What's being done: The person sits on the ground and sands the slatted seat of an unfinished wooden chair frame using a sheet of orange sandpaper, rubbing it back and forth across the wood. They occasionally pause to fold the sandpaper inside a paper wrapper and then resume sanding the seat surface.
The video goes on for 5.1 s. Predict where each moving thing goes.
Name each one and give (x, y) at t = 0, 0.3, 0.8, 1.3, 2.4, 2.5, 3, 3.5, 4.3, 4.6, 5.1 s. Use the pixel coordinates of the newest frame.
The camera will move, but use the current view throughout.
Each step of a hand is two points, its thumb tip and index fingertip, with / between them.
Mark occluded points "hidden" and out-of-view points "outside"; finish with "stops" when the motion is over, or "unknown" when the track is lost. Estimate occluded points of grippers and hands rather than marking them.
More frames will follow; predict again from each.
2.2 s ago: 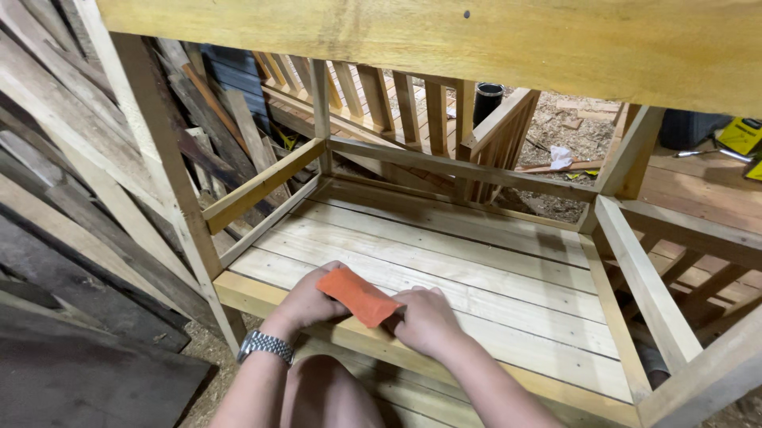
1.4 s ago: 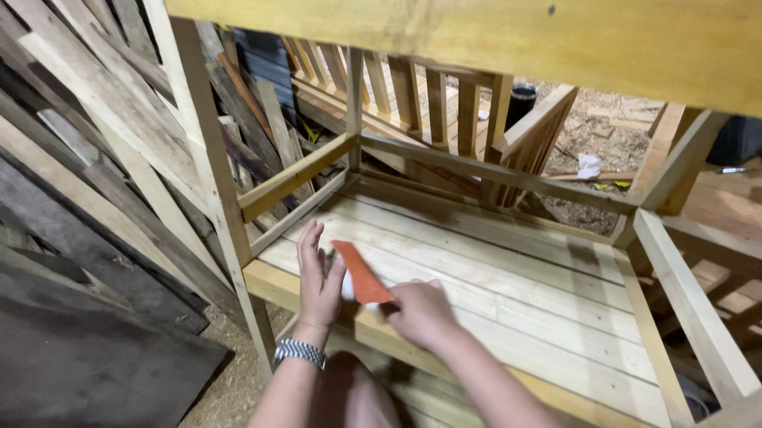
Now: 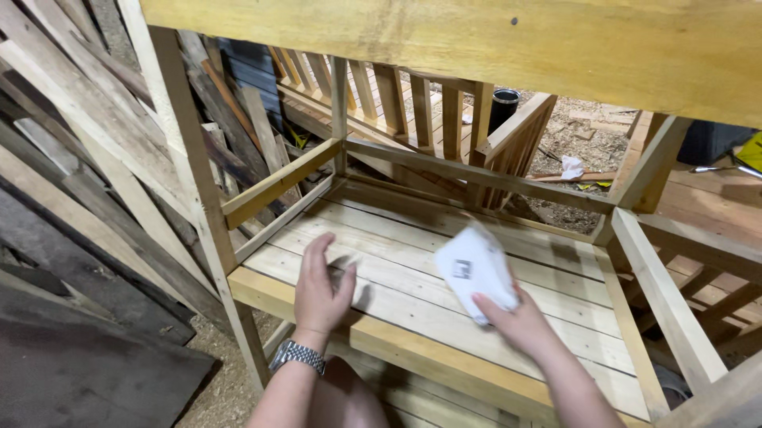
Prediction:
orange sandpaper sheet with white backing: (476, 272) (478, 309) (459, 317) (437, 320) (445, 328) (446, 329) (449, 331) (456, 330) (455, 331) (454, 348) (457, 341)
left hand: (351, 265)/(332, 235) (364, 279)/(355, 259) (424, 326)/(419, 293) (428, 321)/(423, 314) (426, 333)/(417, 305) (424, 333)/(420, 310) (426, 334)/(424, 317) (425, 333)/(420, 323) (429, 338)/(401, 332) (425, 337)/(428, 326) (426, 338)/(426, 326)
right hand: (476, 299)/(491, 290) (477, 341)/(482, 318) (468, 355)/(471, 328) (470, 348)/(484, 345) (495, 365)/(490, 347) (496, 365)/(491, 349) (503, 372)/(498, 357) (496, 369)/(504, 364) (499, 364)/(492, 350) (497, 369)/(499, 358) (496, 366)/(501, 357)

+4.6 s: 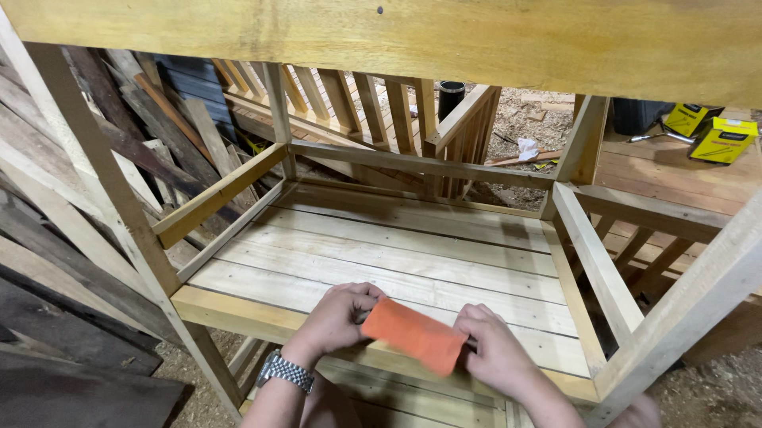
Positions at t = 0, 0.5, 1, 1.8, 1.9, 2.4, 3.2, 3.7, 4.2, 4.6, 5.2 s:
orange sandpaper sheet with white backing: (413, 334) (415, 327) (413, 339) (414, 350) (397, 349) (390, 318) (378, 313) (385, 316) (432, 329) (426, 328) (450, 328)
left hand: (383, 327)/(386, 316) (384, 329)/(384, 317) (382, 330)/(387, 317) (379, 329)/(383, 322) (384, 331)/(383, 323) (387, 326)/(382, 295) (351, 276)/(342, 245) (354, 281)/(343, 247) (394, 316)/(370, 259) (398, 333)/(376, 260) (398, 331)/(375, 262)
right hand: (457, 349)/(458, 338) (455, 346)/(459, 337) (467, 351)/(463, 339) (454, 346)/(448, 339) (440, 343)/(436, 338) (417, 339)/(415, 332) (408, 334)/(396, 328) (416, 335)/(410, 333) (470, 350)/(462, 348) (464, 350)/(457, 347) (480, 352)/(479, 349)

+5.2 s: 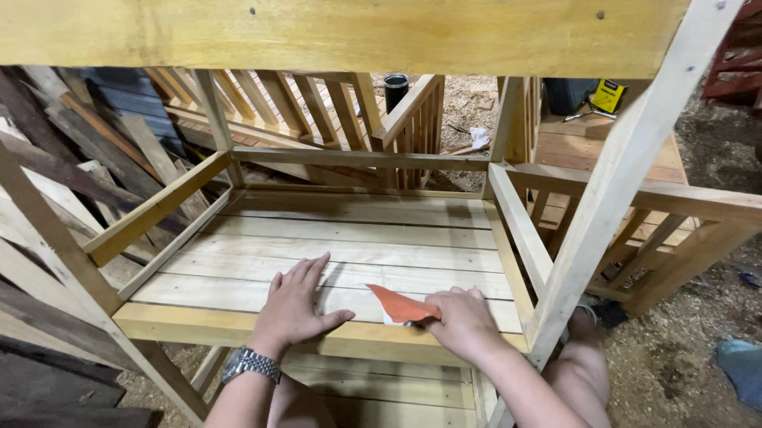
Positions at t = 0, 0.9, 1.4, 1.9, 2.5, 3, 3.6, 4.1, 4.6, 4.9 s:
orange sandpaper sheet with white backing: (401, 307) (375, 309) (372, 313) (367, 314) (363, 327) (358, 326) (363, 324) (383, 330) (404, 326) (398, 325)
left hand: (352, 316)/(326, 254) (356, 317)/(335, 265) (356, 320)/(356, 300) (344, 321)/(347, 299) (345, 321)/(346, 308) (345, 321)/(346, 304) (344, 318)/(340, 307) (362, 327)/(361, 307) (384, 321)/(384, 307) (377, 323)/(376, 302)
right hand: (430, 324)/(429, 321) (404, 318)/(401, 312) (403, 323)/(398, 314) (414, 327)/(414, 323) (409, 329)/(406, 329) (403, 330)/(401, 331) (402, 325)/(399, 326) (427, 331)/(420, 328) (438, 328)/(435, 322) (428, 322)/(433, 321)

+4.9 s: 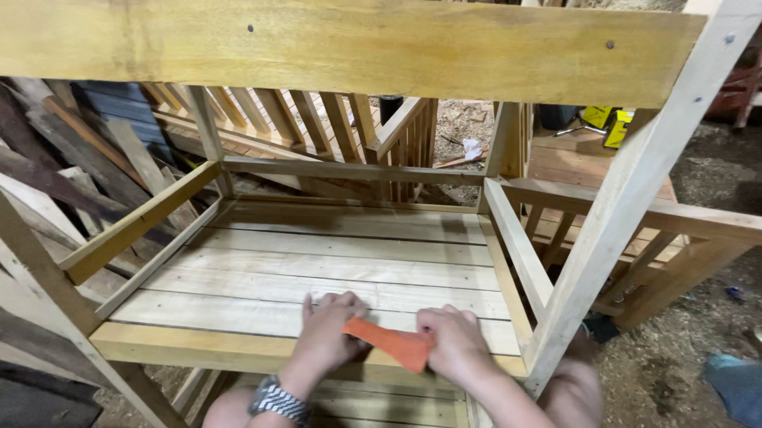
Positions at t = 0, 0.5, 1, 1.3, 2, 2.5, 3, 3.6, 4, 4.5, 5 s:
orange sandpaper sheet with white backing: (392, 342) (409, 343) (431, 344) (389, 341) (350, 338) (344, 323) (305, 289) (289, 274) (243, 259) (204, 267) (196, 272)
left hand: (370, 341)/(370, 319) (383, 335)/(382, 320) (402, 339)/(400, 327) (365, 335)/(361, 324) (332, 321)/(329, 317) (313, 326)/(311, 316) (275, 300)/(278, 294) (207, 284)/(210, 275) (158, 299)/(160, 275) (160, 292)/(167, 292) (152, 299)/(148, 306)
right hand: (422, 339)/(428, 339) (436, 342)/(440, 337) (457, 342)/(458, 337) (423, 340)/(422, 333) (387, 332)/(385, 326) (376, 320)/(376, 312) (333, 288)/(337, 263) (301, 282)/(301, 286) (253, 274)/(253, 271) (234, 288)/(234, 279) (230, 290)/(228, 279)

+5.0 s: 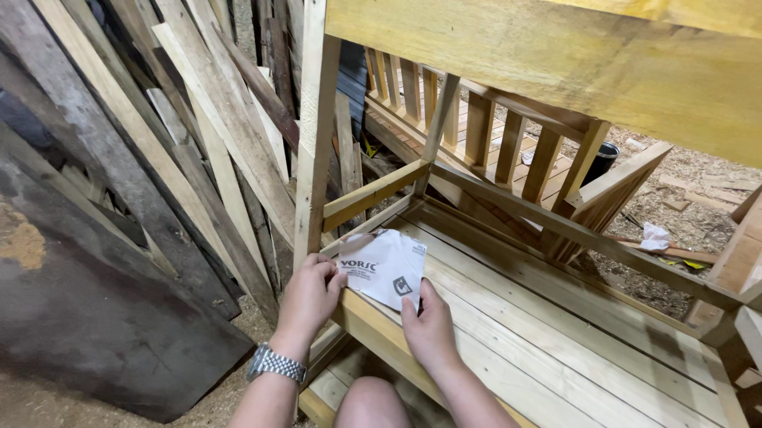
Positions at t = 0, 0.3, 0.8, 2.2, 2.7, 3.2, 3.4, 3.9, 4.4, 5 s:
orange sandpaper sheet with white backing: (383, 267) (380, 271) (378, 273) (375, 274) (378, 272) (383, 267) (382, 268) (361, 250) (370, 246) (370, 254)
left hand: (344, 275)/(337, 278) (344, 276)/(339, 277) (343, 280)/(333, 269) (343, 284)/(340, 281) (355, 298)/(347, 280) (346, 292)/(325, 271) (337, 263)/(289, 250) (328, 265)/(295, 247) stops
right hand: (404, 298)/(404, 286) (400, 303)/(398, 292) (401, 303)/(400, 290) (401, 306)/(398, 295) (396, 303)/(398, 291) (392, 298)/(395, 292) (391, 299)/(394, 293) (369, 284)/(373, 264) (365, 278)/(376, 262) (367, 288)/(382, 276)

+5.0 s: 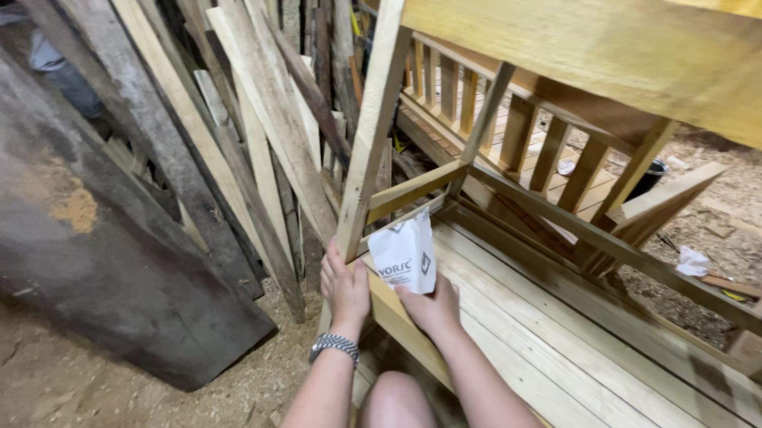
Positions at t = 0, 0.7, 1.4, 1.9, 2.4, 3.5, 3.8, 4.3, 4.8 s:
orange sandpaper sheet with white backing: (402, 253) (384, 246) (394, 257) (392, 261) (381, 254) (470, 253) (451, 257) (425, 262) (407, 265)
left hand: (360, 262)/(332, 238) (362, 265)/(332, 241) (362, 263)/(333, 240) (362, 264)/(333, 240) (361, 267)/(332, 242) (357, 266)/(328, 241) (353, 267)/(326, 242) (355, 269)/(328, 241) (376, 286)/(325, 247)
right hand: (398, 287)/(412, 276) (380, 272)/(387, 264) (393, 283)/(399, 277) (392, 288)/(396, 277) (387, 278)/(390, 271) (449, 279)/(453, 267) (443, 283)/(444, 272) (430, 287)/(433, 275) (417, 287)/(421, 274)

